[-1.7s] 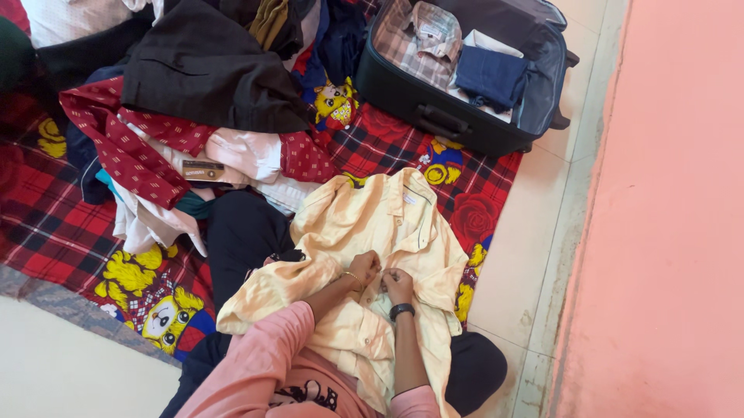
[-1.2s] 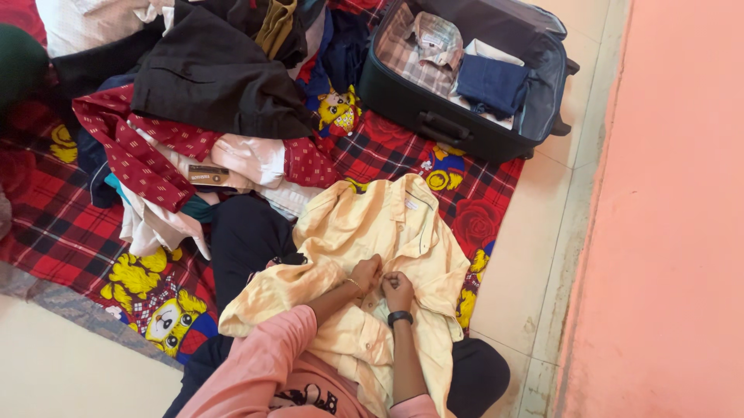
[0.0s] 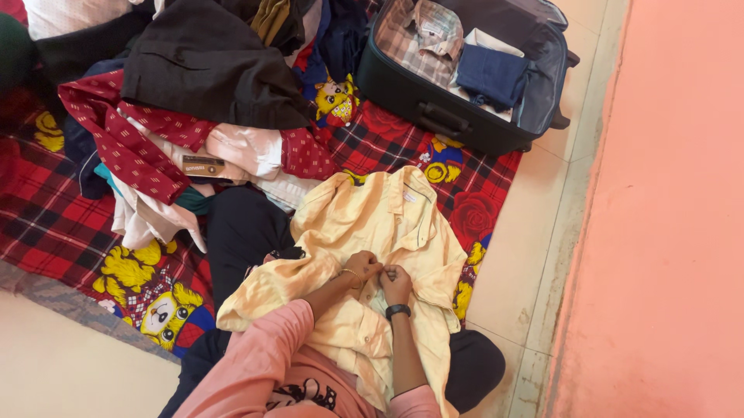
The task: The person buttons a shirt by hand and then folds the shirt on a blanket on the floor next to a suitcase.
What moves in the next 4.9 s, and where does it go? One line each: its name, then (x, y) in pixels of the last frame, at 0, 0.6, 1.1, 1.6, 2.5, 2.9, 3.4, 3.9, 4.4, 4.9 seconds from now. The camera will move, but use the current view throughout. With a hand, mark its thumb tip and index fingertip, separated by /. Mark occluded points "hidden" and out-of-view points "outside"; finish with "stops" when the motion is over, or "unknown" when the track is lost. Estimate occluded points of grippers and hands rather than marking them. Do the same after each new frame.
pale yellow button-up shirt: (367, 276) (370, 277) (369, 276) (368, 275) (369, 276) (365, 276) (364, 282) (367, 286) (372, 293) (357, 303)
left hand: (384, 265)/(376, 266) (380, 264)/(374, 268) (383, 262)/(375, 265) (384, 263)/(376, 264) (384, 266)/(377, 265) (381, 266)/(376, 264) (374, 269)/(371, 267) (336, 255)/(330, 233) (305, 256)/(295, 255) (379, 265)/(381, 262)
right hand: (381, 267)/(383, 264) (379, 265)/(382, 266) (379, 268)/(382, 265) (379, 269)/(382, 266) (385, 266)/(385, 266) (384, 269)/(385, 268) (378, 275)/(377, 273) (409, 299)/(423, 284) (450, 338)/(451, 332) (404, 284)/(403, 281)

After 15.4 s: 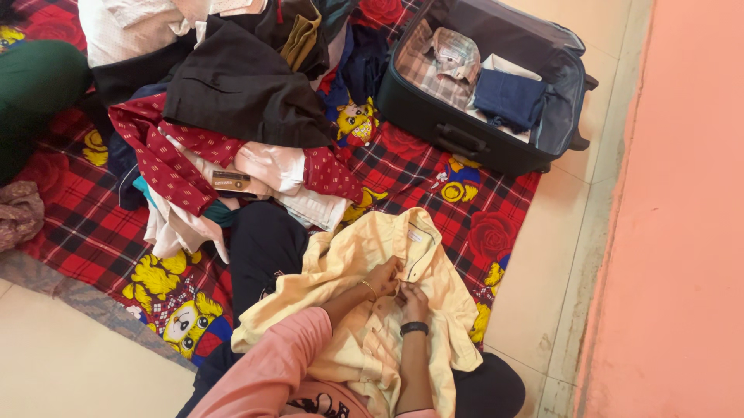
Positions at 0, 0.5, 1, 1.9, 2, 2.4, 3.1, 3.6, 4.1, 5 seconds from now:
left hand: (398, 280)/(399, 268) (400, 283)/(401, 278) (387, 276)/(393, 262) (401, 271)/(397, 264) (400, 271)/(397, 265) (408, 262)/(405, 259) (414, 266)/(414, 263) (417, 272)/(417, 255) (415, 280)/(436, 264) (415, 286)/(412, 278)
right hand: (403, 278)/(402, 278) (408, 274)/(407, 275) (408, 276)/(410, 279) (409, 288)/(413, 285) (414, 287)/(417, 283) (427, 278)/(429, 278) (420, 273)/(423, 271) (418, 279)/(420, 276) (414, 284)/(419, 286) (420, 290)/(425, 288)

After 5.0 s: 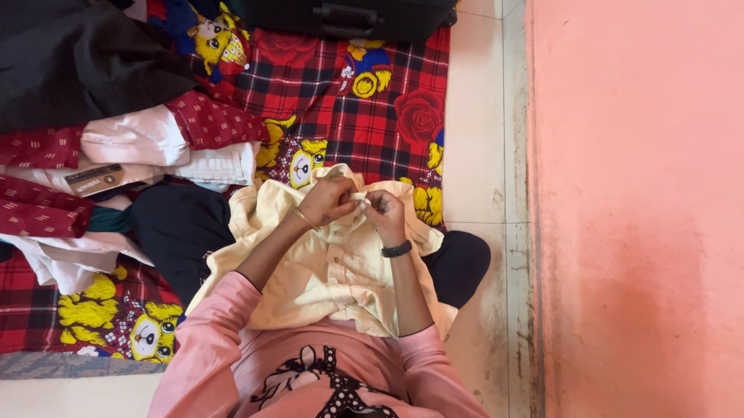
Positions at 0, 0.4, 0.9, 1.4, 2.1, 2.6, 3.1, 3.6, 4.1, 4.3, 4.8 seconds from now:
pale yellow button-up shirt: (334, 255) (331, 254) (330, 257) (330, 262) (330, 261) (330, 261) (332, 265) (330, 252) (331, 239) (327, 212) (343, 216)
left hand: (355, 203)/(348, 196) (356, 206)/(350, 198) (358, 203)/(350, 198) (358, 206)/(356, 191) (358, 212)/(358, 202) (357, 211)/(357, 201) (361, 209)/(366, 197) (309, 190)/(298, 171) (281, 170)/(277, 166) (240, 119)/(233, 115) (306, 167)/(311, 161)
right hand: (364, 203)/(367, 198) (361, 205)/(364, 206) (363, 205)/(368, 202) (364, 208)/(366, 204) (363, 212)/(366, 202) (363, 210)/(364, 203) (366, 211)/(370, 203) (382, 193)/(383, 179) (392, 180)/(396, 173) (475, 146)/(478, 135) (438, 173)/(448, 161)

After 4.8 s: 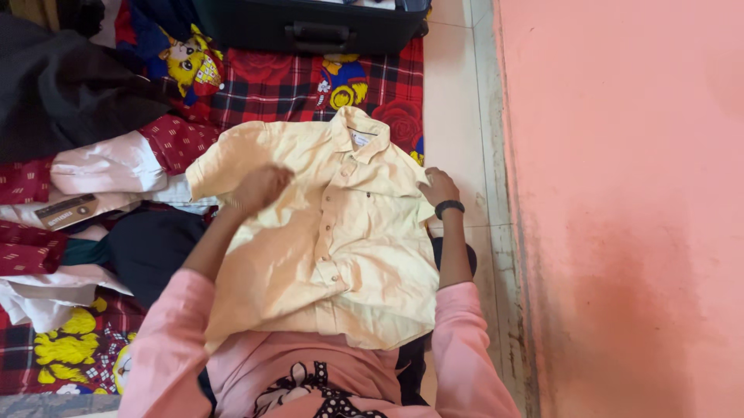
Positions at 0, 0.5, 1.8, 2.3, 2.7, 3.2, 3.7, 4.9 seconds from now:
pale yellow button-up shirt: (328, 232) (333, 231) (416, 125) (513, 151) (660, 191) (377, 179) (342, 190) (344, 184)
left hand: (285, 187)/(290, 181) (282, 141)/(273, 129) unknown
right hand: (420, 183)/(429, 171) (421, 172)/(426, 164) outside unknown

